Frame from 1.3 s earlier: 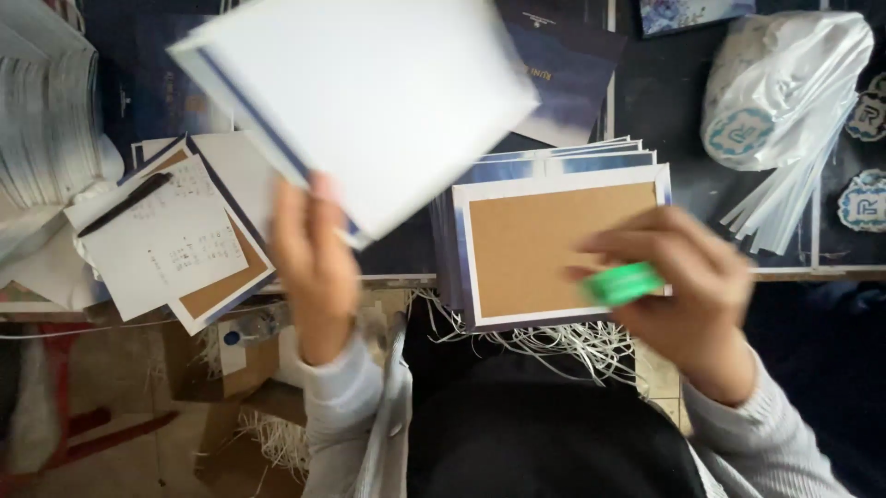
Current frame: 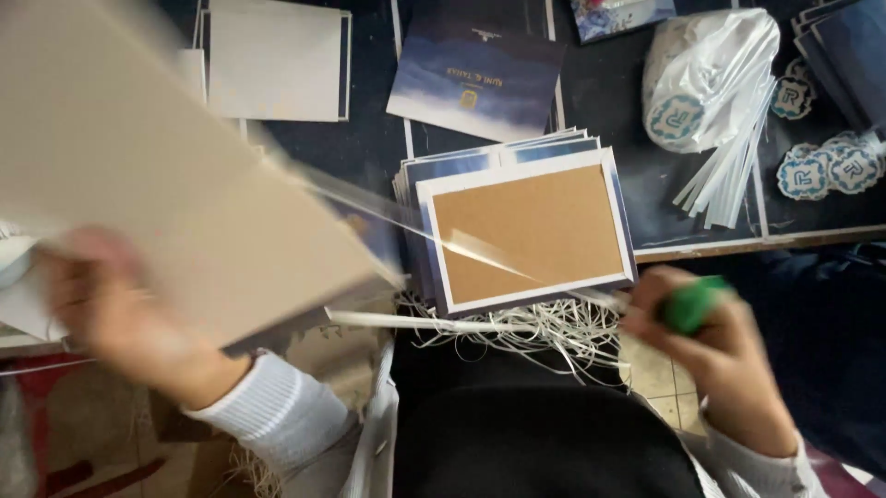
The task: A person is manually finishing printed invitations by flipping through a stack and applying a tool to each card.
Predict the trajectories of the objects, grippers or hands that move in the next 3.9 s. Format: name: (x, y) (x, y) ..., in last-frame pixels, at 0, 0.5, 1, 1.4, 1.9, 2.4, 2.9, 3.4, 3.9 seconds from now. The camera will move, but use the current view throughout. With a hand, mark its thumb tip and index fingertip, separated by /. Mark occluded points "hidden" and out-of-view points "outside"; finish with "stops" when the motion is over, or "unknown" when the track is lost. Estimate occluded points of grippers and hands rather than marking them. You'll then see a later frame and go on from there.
blue and white folded invitation card: (159, 187) (145, 199) (319, 258) (380, 199) (510, 313) (516, 278) (523, 240) (506, 242) (505, 242)
green cutter tool: (691, 306) (608, 357) (596, 358) (726, 282) (775, 227) (755, 231) (739, 234) (631, 237) (625, 236)
left hand: (106, 252)/(57, 242) (50, 272)/(26, 249) (333, 178)/(326, 182) (484, 129)/(493, 130) (580, 228)/(586, 256) (517, 269)/(538, 233) (432, 248)/(396, 290) (418, 262)/(411, 286) (416, 262)/(407, 285)
right hand: (620, 323)/(645, 336) (610, 391)/(596, 342) (589, 377)/(561, 354) (633, 292)/(641, 291) (687, 242)/(736, 163) unknown

